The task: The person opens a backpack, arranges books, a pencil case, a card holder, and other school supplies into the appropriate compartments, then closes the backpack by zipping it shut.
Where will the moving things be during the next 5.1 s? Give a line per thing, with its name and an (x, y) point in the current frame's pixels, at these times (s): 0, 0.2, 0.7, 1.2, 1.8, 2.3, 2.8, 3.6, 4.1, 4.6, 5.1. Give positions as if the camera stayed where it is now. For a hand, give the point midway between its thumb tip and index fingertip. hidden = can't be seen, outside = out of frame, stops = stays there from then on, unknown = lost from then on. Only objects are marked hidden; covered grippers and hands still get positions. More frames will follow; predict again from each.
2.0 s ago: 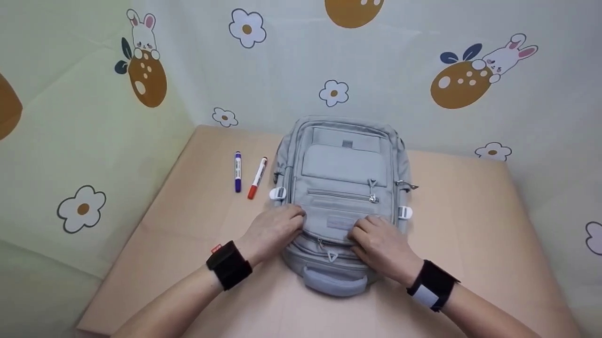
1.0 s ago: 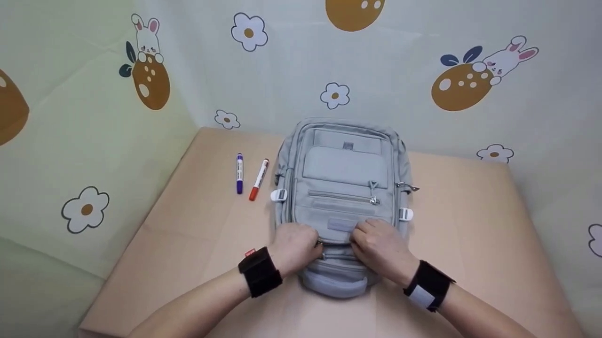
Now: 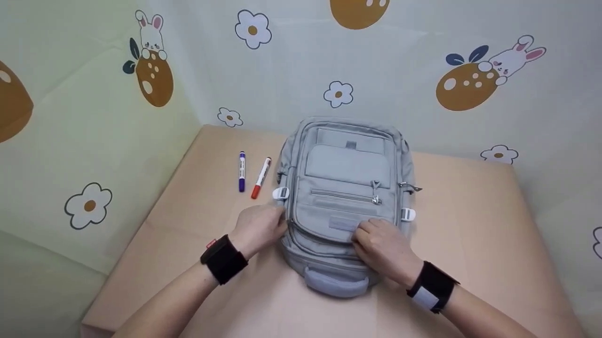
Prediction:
left hand: (279, 225) (279, 225) (282, 224) (283, 224) (283, 212) (283, 189) (285, 180) (292, 199) (307, 216) (309, 188) (313, 161)
right hand: (351, 243) (352, 243) (335, 242) (313, 232) (317, 232) (317, 232) (317, 232) (361, 241) (375, 235) (387, 198) (384, 182)

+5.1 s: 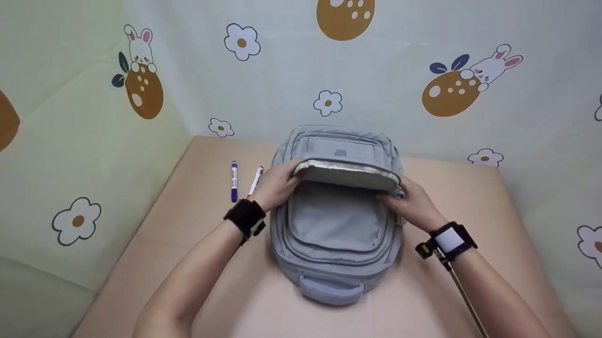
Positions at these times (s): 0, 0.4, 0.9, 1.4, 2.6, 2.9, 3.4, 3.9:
red-capped white marker: (255, 184) (255, 184) (255, 184) (255, 184) (259, 198) (304, 214) (358, 196) hidden
left hand: (304, 170) (303, 159) (300, 166) (257, 172) (246, 212) (287, 228) (345, 207) (358, 198)

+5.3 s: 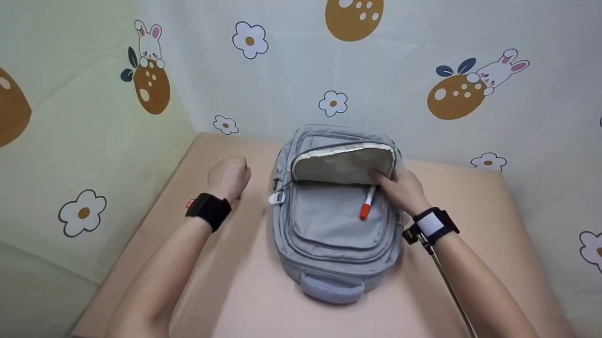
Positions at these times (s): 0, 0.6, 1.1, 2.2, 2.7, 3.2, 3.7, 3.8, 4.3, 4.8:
blue-capped white marker: hidden (240, 174) (240, 174) (317, 209) (348, 196) (347, 198) stops
left hand: (241, 173) (232, 183) (232, 187) (298, 226) (330, 210) (341, 206) (335, 213) (327, 211) (290, 177) (293, 182)

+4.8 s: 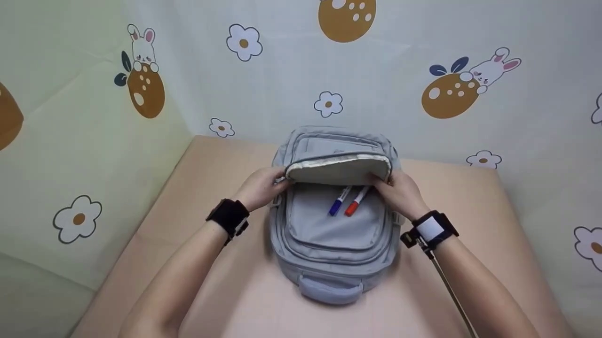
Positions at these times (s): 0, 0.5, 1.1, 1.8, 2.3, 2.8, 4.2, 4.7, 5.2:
left hand: (289, 184) (289, 187) (289, 202) (287, 228) (288, 222) (281, 193) (278, 209) (278, 216) (279, 217)
right hand: (369, 182) (377, 192) (379, 213) (374, 232) (371, 229) (321, 222) (298, 238) (298, 238) (324, 245)

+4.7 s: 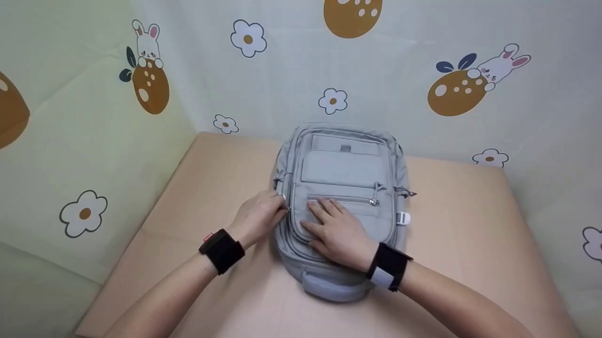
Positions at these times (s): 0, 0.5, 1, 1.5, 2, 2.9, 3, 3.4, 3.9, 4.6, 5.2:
left hand: (281, 213) (282, 214) (282, 213) (283, 232) (300, 247) (296, 248) (296, 248) (301, 253) (332, 257) (315, 246) (303, 238)
right hand: (301, 235) (327, 243) (345, 246) (344, 246) (344, 246) (379, 239) (378, 239) (377, 241) (375, 241) (375, 241) (368, 247)

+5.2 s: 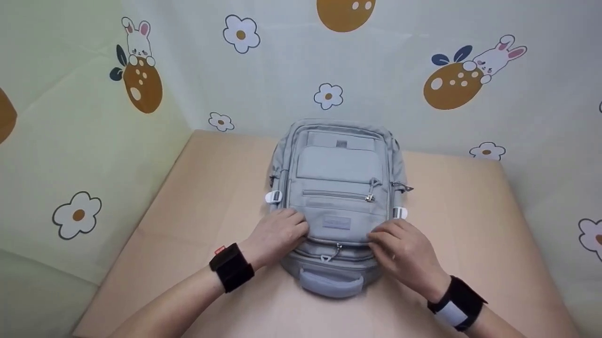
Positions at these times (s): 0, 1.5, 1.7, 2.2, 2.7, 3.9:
left hand: (300, 236) (302, 238) (302, 237) (352, 244) (360, 241) (357, 242)
right hand: (365, 243) (391, 246) (392, 242) (391, 242) (389, 242) (392, 192)

